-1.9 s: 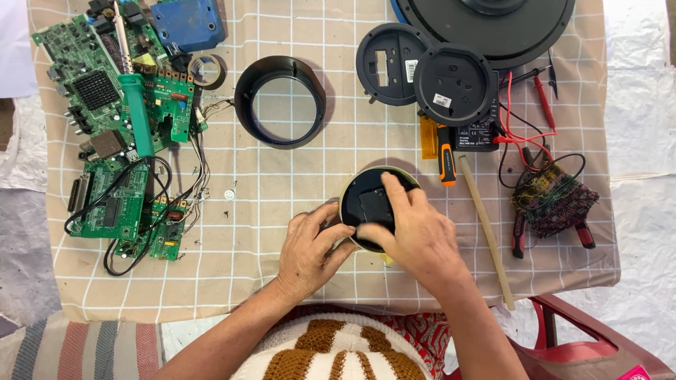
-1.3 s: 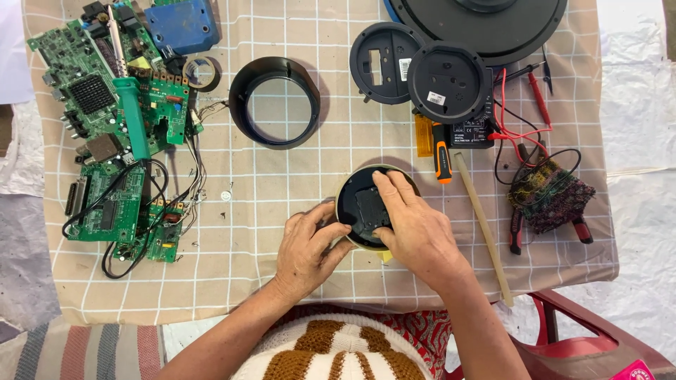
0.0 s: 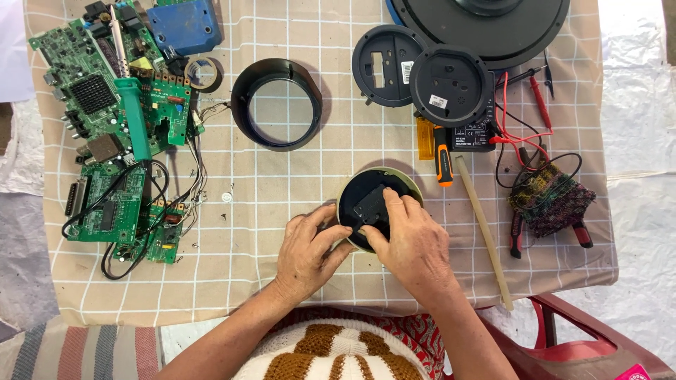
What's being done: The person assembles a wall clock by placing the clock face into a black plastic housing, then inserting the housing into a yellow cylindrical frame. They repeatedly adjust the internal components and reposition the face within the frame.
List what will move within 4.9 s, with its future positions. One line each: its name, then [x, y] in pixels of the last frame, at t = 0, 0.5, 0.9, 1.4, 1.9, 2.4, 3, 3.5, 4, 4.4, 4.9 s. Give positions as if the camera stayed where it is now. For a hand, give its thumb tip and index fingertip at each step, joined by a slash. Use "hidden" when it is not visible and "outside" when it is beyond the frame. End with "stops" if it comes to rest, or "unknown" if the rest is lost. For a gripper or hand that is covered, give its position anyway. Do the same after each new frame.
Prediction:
right hand: [366, 228]/[385, 192] [366, 226]/[385, 191] [367, 225]/[382, 195] [363, 222]/[385, 198] [364, 224]/[384, 197] [360, 224]/[385, 198] [363, 226]/[384, 197] [365, 229]/[382, 196] [375, 239]/[380, 185] [386, 233]/[375, 190] [387, 226]/[383, 188]

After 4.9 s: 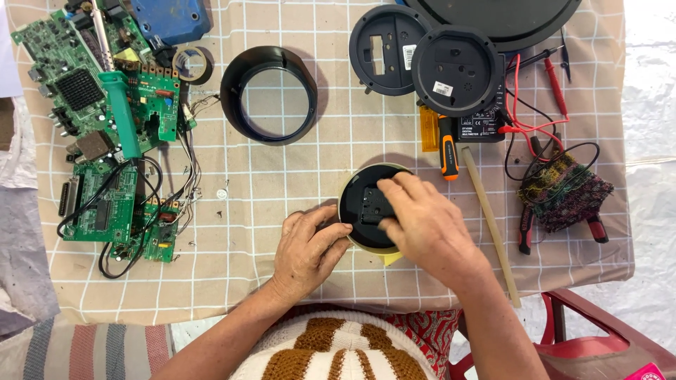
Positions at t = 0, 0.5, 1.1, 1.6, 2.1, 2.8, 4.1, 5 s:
black round clock housing with movement: [379, 207] [381, 208] [381, 208] [382, 208] [382, 210] [378, 178] [368, 166] [364, 166]
left hand: [348, 238]/[350, 226] [348, 238]/[350, 227] [348, 237]/[350, 226] [349, 238]/[351, 227] [350, 239]/[352, 227] [346, 139]/[354, 121] [332, 131]/[348, 115] [332, 128]/[348, 114]
right hand: [387, 224]/[382, 184] [365, 222]/[393, 185] [364, 218]/[397, 189] [362, 218]/[396, 190] [375, 219]/[403, 188] [425, 163]/[419, 141] [359, 187]/[361, 148] [346, 177]/[365, 149]

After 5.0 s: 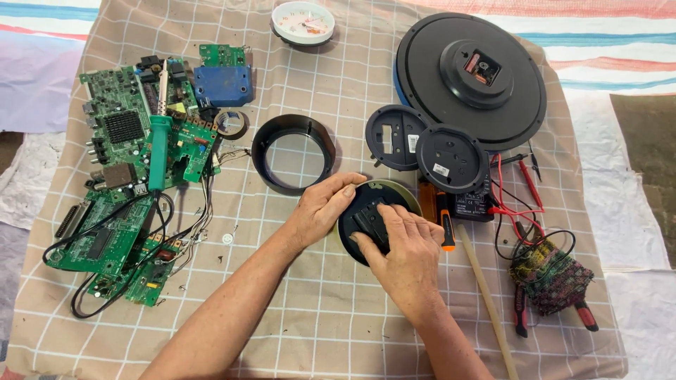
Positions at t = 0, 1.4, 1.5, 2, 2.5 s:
right hand: [357, 232]/[379, 206] [393, 249]/[379, 203] [391, 250]/[377, 201] [389, 256]/[381, 209] [391, 264]/[384, 215]

